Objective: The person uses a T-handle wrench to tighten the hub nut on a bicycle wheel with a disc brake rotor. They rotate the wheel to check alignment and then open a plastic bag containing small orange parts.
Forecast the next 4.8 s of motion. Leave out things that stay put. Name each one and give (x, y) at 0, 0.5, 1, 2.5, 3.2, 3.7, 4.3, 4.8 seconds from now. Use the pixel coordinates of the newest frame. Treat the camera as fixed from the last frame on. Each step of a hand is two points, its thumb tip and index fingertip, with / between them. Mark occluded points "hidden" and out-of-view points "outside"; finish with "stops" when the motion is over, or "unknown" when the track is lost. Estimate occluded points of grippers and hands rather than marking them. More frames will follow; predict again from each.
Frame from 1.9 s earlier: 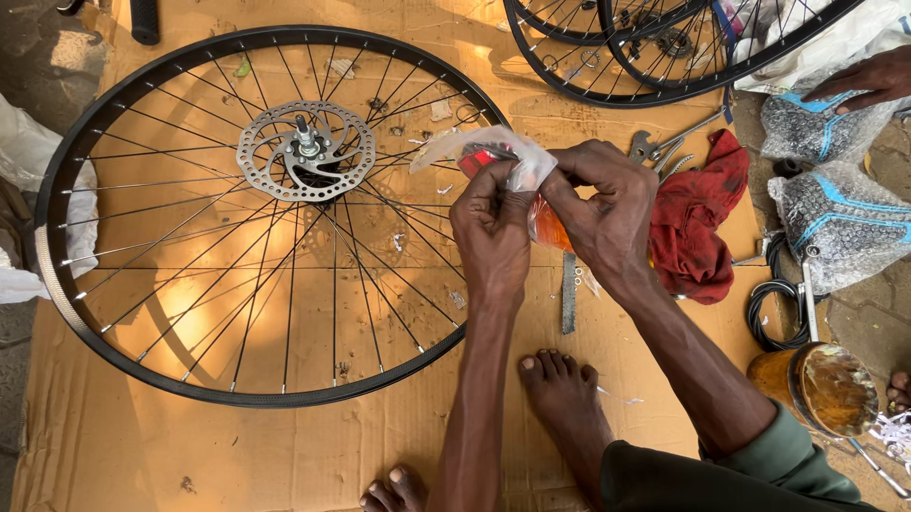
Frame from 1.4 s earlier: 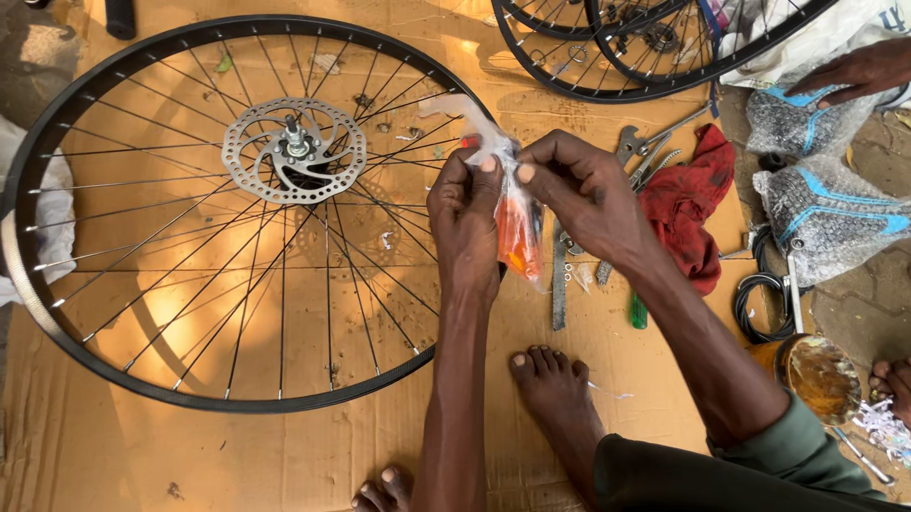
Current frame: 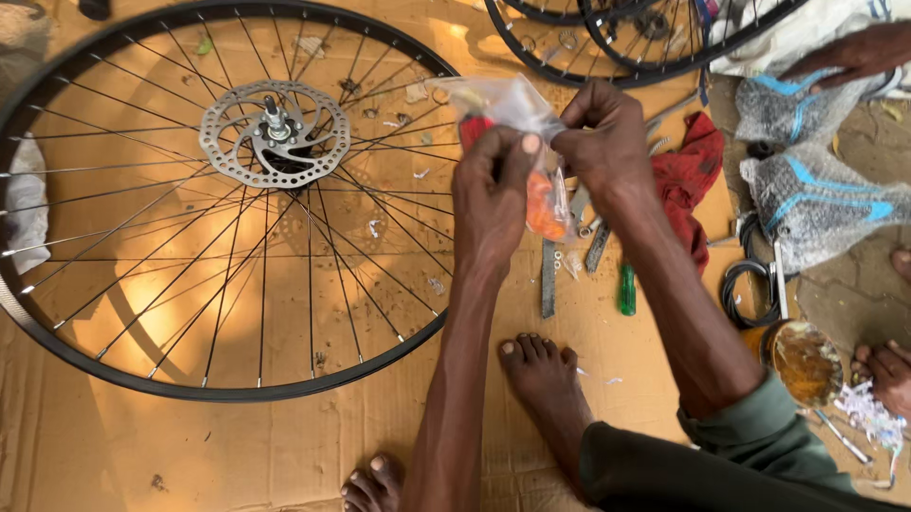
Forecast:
clear plastic bag: (527, 142) (552, 132) (538, 133) (487, 167) (509, 158) (482, 170) (494, 167) (494, 157)
left hand: (539, 132)/(538, 146) (578, 174)/(576, 131) (547, 186)/(561, 142) (524, 191)/(511, 177) (507, 229)/(499, 226) (499, 214)/(479, 220) (490, 227)/(494, 200) (501, 210)/(495, 187)
right hand: (556, 130)/(573, 120) (584, 124)/(598, 88) (578, 127)/(581, 89) (540, 173)/(530, 172) (561, 109)/(543, 116) (521, 205)/(524, 174) (512, 223)/(531, 182) (527, 201)/(534, 171)

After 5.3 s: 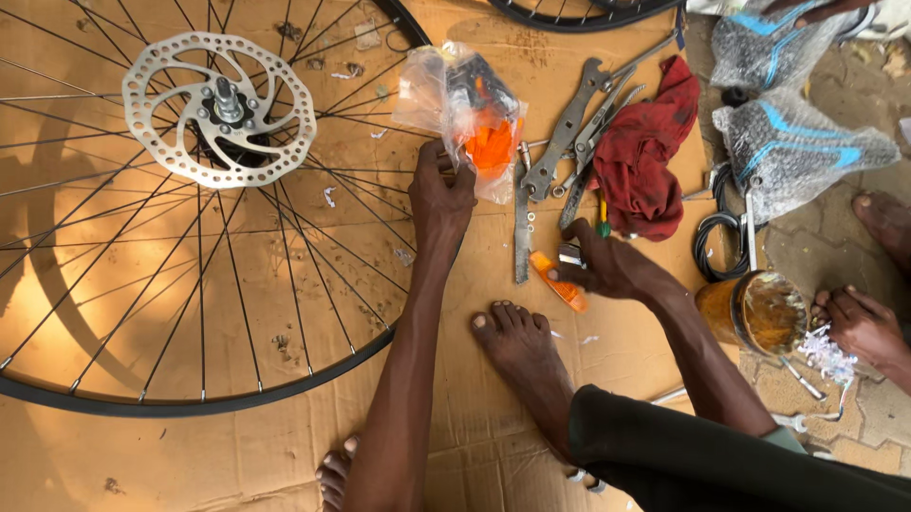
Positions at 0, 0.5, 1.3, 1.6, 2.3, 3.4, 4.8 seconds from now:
clear plastic bag: (463, 117) (455, 99) (461, 108) (461, 107) (479, 103) (464, 108) (493, 115)
orange spoke reflector: hidden hidden (499, 157) (554, 265) (515, 288) stops
orange spoke reflector: hidden hidden hidden (486, 196) (496, 218) stops
left hand: (466, 161)/(453, 144) (461, 153)/(460, 165) (459, 149)/(463, 167) (464, 154)/(457, 164) (473, 179)/(464, 179) (463, 165)/(459, 170) (473, 153)/(468, 163)
right hand: (560, 261)/(574, 237) (479, 155)/(479, 110) (550, 188)/(556, 174) (595, 242)/(590, 233) (483, 169)/(510, 132) (528, 199)/(508, 155) (491, 142)/(489, 133)

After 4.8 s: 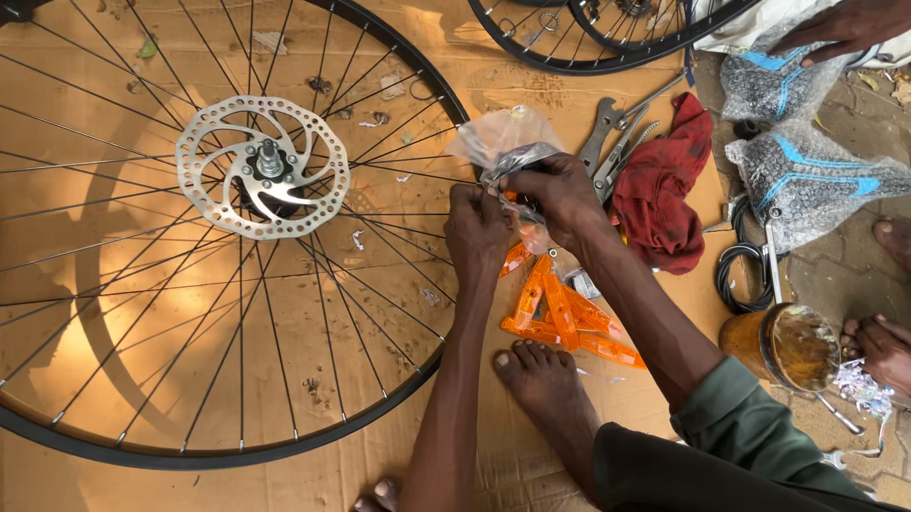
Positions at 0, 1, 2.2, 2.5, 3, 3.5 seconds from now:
clear plastic bag: (510, 154) (544, 137) (520, 151) (525, 152) (505, 153) (506, 154)
orange spoke reflector: hidden (530, 179) (571, 275) stops
left hand: (491, 189)/(486, 199) (519, 187)/(529, 200) (488, 206)/(485, 214) (488, 200)/(488, 205) (471, 195)/(477, 205) (479, 202)/(480, 209)
right hand: (508, 179)/(506, 170) (561, 128)/(558, 125) (522, 206)/(520, 186) (531, 204)/(536, 187) (580, 300)/(560, 256) (519, 182)/(513, 167)

